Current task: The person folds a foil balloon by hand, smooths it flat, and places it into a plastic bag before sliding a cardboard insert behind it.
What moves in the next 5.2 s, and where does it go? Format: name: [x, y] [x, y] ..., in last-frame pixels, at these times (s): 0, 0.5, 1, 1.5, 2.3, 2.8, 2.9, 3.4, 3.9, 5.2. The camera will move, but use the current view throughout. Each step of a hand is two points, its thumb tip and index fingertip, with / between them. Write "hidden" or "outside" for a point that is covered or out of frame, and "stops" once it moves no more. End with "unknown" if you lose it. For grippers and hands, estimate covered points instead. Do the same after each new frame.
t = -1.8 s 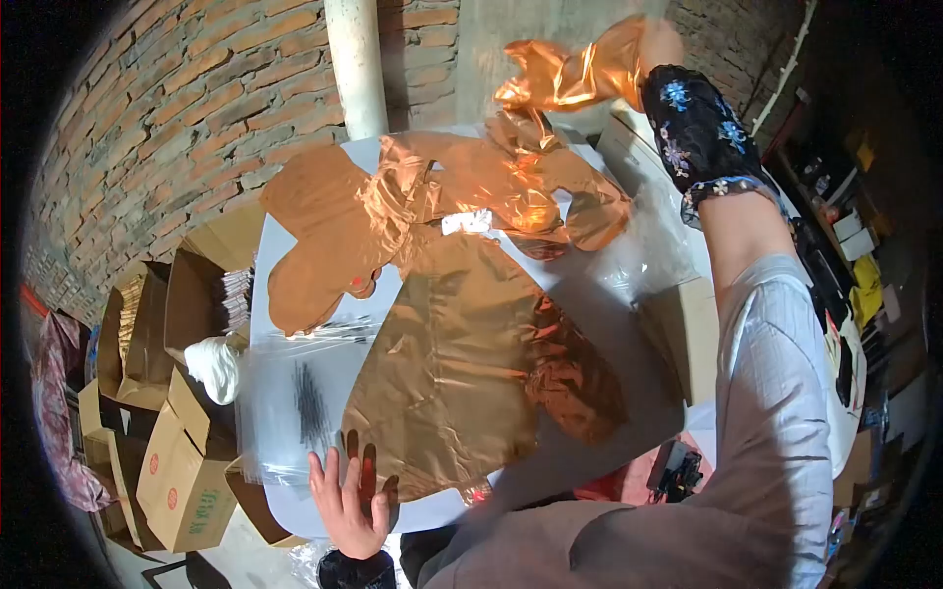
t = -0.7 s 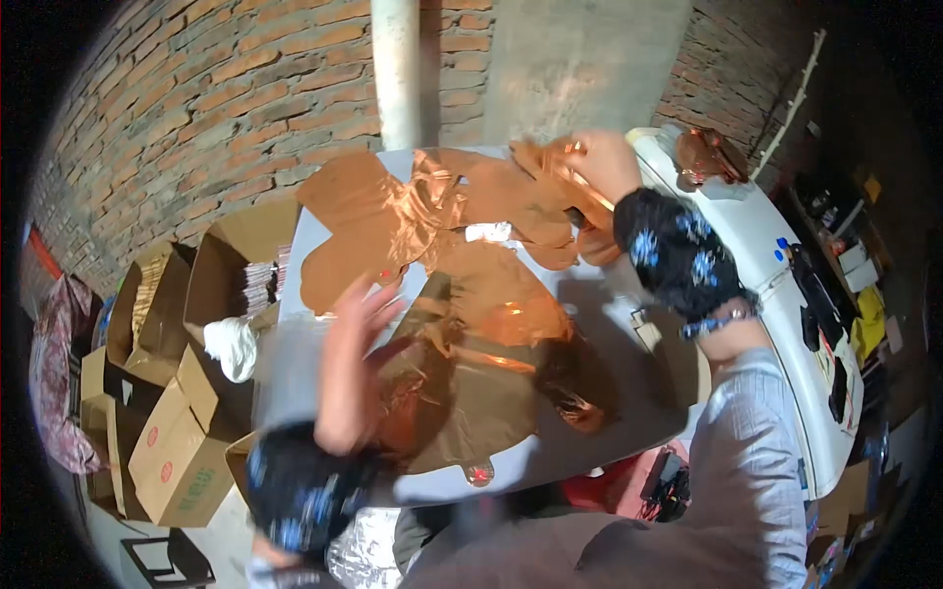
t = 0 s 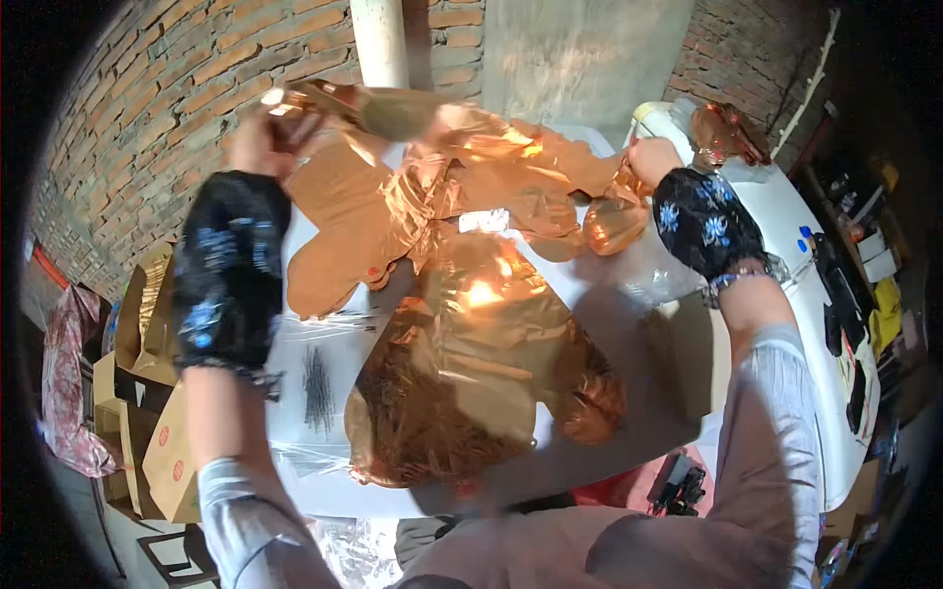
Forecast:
copper foil balloon: [460, 133] [309, 172] [409, 206] [455, 394] [463, 409] [467, 412] [467, 412] [457, 394] [455, 401] [450, 402]
left hand: [279, 102]/[297, 97] [201, 117]/[225, 111] [303, 86]/[345, 85] [370, 451]/[389, 442] [394, 474]/[383, 448] [415, 493]/[406, 461] [414, 491]/[406, 460] [407, 468]/[397, 437] [394, 465]/[385, 438] [387, 474]/[378, 444]
right hand: [628, 166]/[635, 164] [556, 204]/[569, 193] [515, 217]/[460, 260] [565, 305]/[524, 326] [513, 343]/[518, 325] [521, 333]/[527, 320] [518, 333]/[526, 320] [520, 322]/[527, 312] [500, 324]/[508, 301] [505, 332]/[510, 317]

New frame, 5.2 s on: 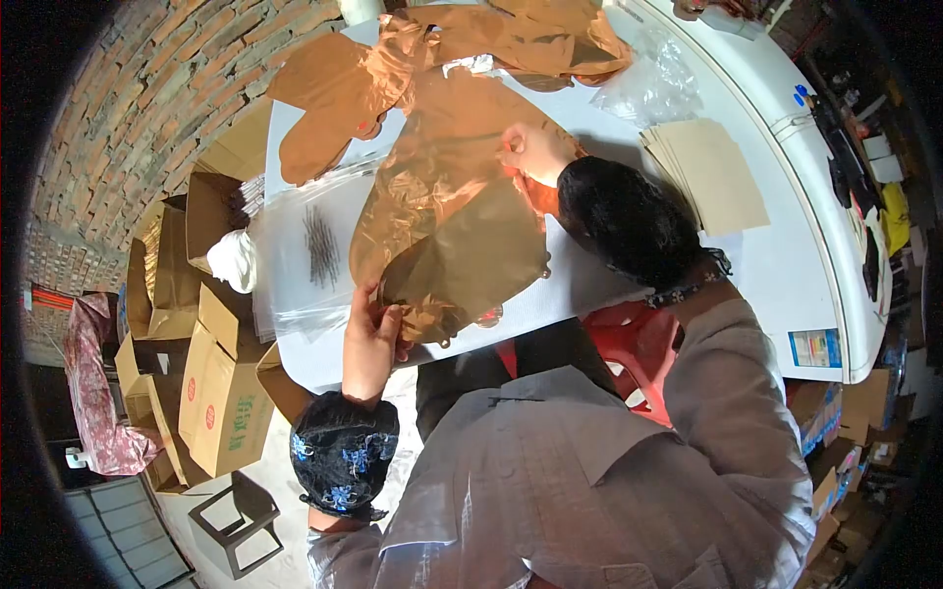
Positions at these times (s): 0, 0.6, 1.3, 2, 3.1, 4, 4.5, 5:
copper foil balloon: [454, 225] [451, 216] [454, 202] [447, 188] [458, 202] stops
left hand: [395, 309]/[383, 279] [388, 296]/[376, 266] [396, 302]/[382, 268] [391, 302]/[380, 271] [397, 292]/[388, 265] [398, 282]/[385, 248] [393, 281]/[383, 246] [390, 279]/[379, 249]
right hand: [502, 156]/[505, 143] [501, 153]/[506, 136] [499, 76]/[496, 65] [469, 55]/[471, 48] [463, 58]/[470, 57] [476, 53]/[482, 52] [478, 58]/[483, 58] [479, 59]/[484, 61]

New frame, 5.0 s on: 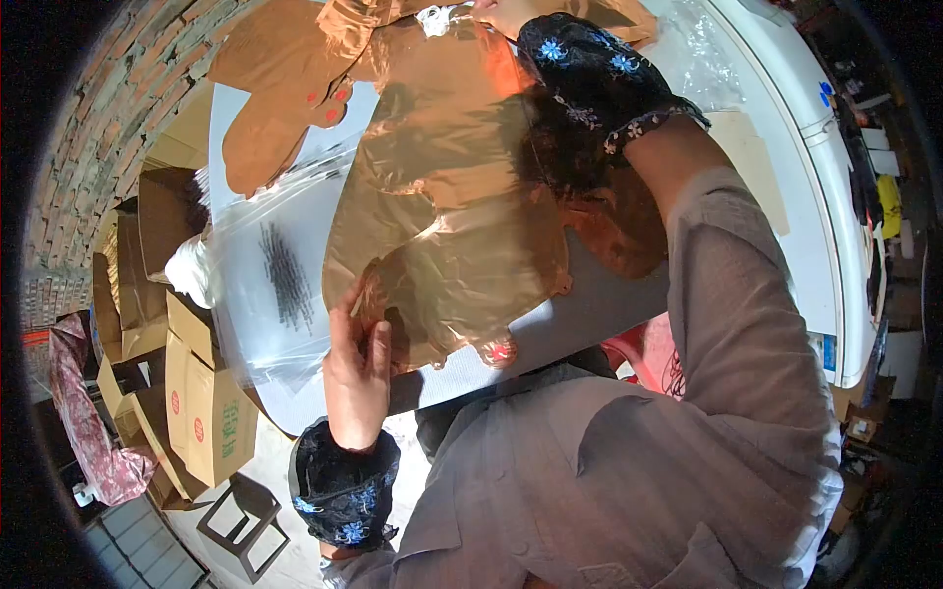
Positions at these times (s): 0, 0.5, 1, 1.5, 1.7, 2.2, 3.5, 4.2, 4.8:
copper foil balloon: [449, 194] [454, 194] [442, 191] [452, 204] [463, 207] [466, 200] [464, 161] [473, 172] [473, 173]
left hand: [378, 325]/[359, 286] [383, 333]/[363, 287] [377, 331]/[354, 287] [375, 338]/[360, 292] [377, 334]/[361, 292] [377, 330]/[352, 291] [400, 82]/[394, 55] [418, 106]/[416, 94] [424, 100]/[418, 86]
right hand: [468, 15]/[474, 17] [469, 10]/[473, 12] [471, 7]/[472, 3] [561, 50]/[551, 39] [616, 264]/[614, 245] [603, 304]/[611, 279] [517, 54]/[513, 53] [507, 56]/[500, 58] [512, 48]/[505, 50]

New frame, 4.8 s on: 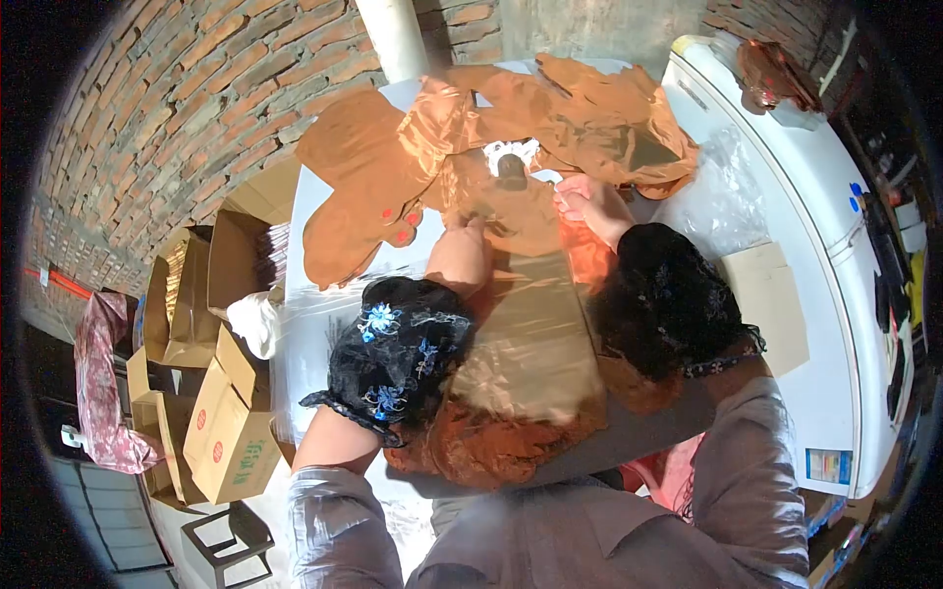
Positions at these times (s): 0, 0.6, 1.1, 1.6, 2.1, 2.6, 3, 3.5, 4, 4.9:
copper foil balloon: [519, 309] [522, 306] [523, 312] [520, 310] [523, 313] [528, 316] [526, 312] [525, 317] [529, 327] [518, 321]
left hand: [483, 239]/[480, 222] [485, 233]/[483, 219] [488, 236]/[488, 215] [491, 236]/[490, 213] [500, 237]/[494, 218] [501, 240]/[494, 219] [497, 241]/[494, 221] [500, 237]/[494, 230] [506, 236]/[501, 223] [377, 441]/[369, 410]
right hand: [563, 194]/[558, 194] [566, 196]/[561, 193] [560, 217]/[559, 208] [542, 264]/[541, 224] [542, 262]/[543, 228] [565, 250]/[569, 225] [567, 195]/[561, 194] [563, 184]/[555, 185] [609, 323]/[599, 311] [611, 425]/[610, 411]

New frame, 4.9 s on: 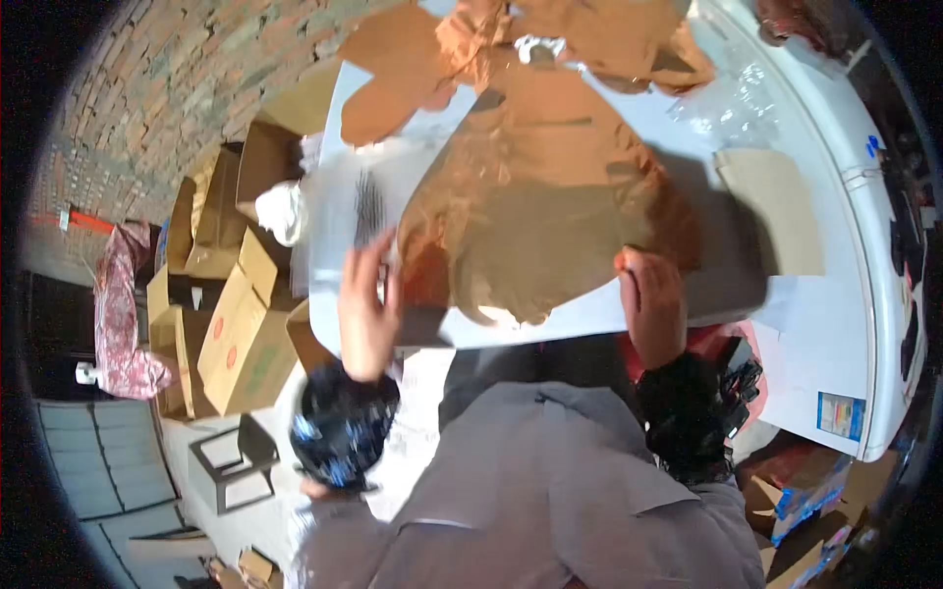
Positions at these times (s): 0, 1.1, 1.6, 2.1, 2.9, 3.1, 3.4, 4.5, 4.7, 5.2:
copper foil balloon: [533, 199] [533, 199] [533, 199] [533, 199] [533, 199] [533, 199] [533, 199] [533, 199] [533, 199] [530, 177]
small crumpled white wad: [539, 49] [539, 49] [559, 52] [536, 14] [606, 29] [659, 79] stops
left hand: [392, 261]/[389, 227] [510, 57]/[528, 36] [534, 58]/[560, 45] [537, 12]/[531, 8] [606, 38]/[603, 25] [652, 73]/[653, 56] [559, 113]/[567, 80] [425, 290]/[408, 257] [450, 259]/[449, 226] [623, 274]/[639, 256]
right hand: [628, 272]/[628, 253] [634, 275]/[632, 260] [633, 276]/[631, 254] [635, 279]/[632, 258] [630, 286]/[633, 257] [633, 283]/[633, 258] [634, 273]/[629, 261] [632, 270]/[630, 256] [636, 271]/[636, 255] [677, 264]/[676, 250]

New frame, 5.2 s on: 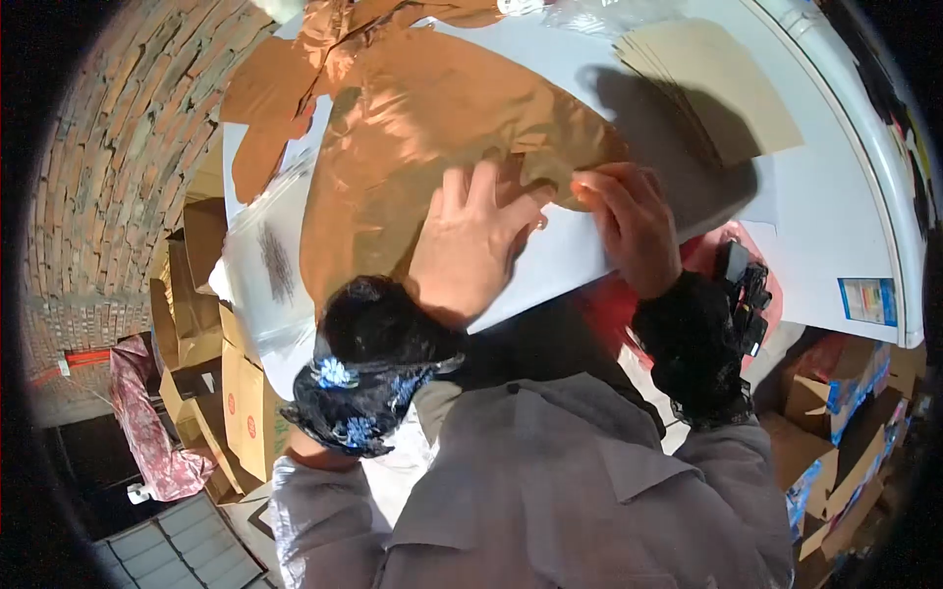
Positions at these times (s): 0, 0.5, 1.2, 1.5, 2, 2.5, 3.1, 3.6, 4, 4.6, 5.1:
copper foil balloon: [427, 155] [410, 157] [403, 152] [407, 154] [403, 156] [411, 159] [406, 159] [409, 156] [411, 157] [416, 156] [423, 162]
left hand: [526, 230]/[538, 200] [486, 225]/[527, 202] [477, 231]/[508, 210] [465, 232]/[498, 212] [465, 229]/[502, 199] [475, 233]/[500, 199] [479, 235]/[498, 201] [479, 240]/[498, 207] [477, 243]/[482, 208] [409, 261]/[406, 233] [311, 283]/[306, 269]
right hand: [599, 191]/[588, 174] [599, 207]/[591, 186] [599, 206]/[590, 185] [599, 204]/[589, 185] [601, 201]/[588, 183] [600, 199]/[591, 183] [553, 136]/[541, 124] [535, 139]/[516, 131] [489, 171]/[471, 161] [468, 207]/[466, 180] [463, 214]/[467, 179]

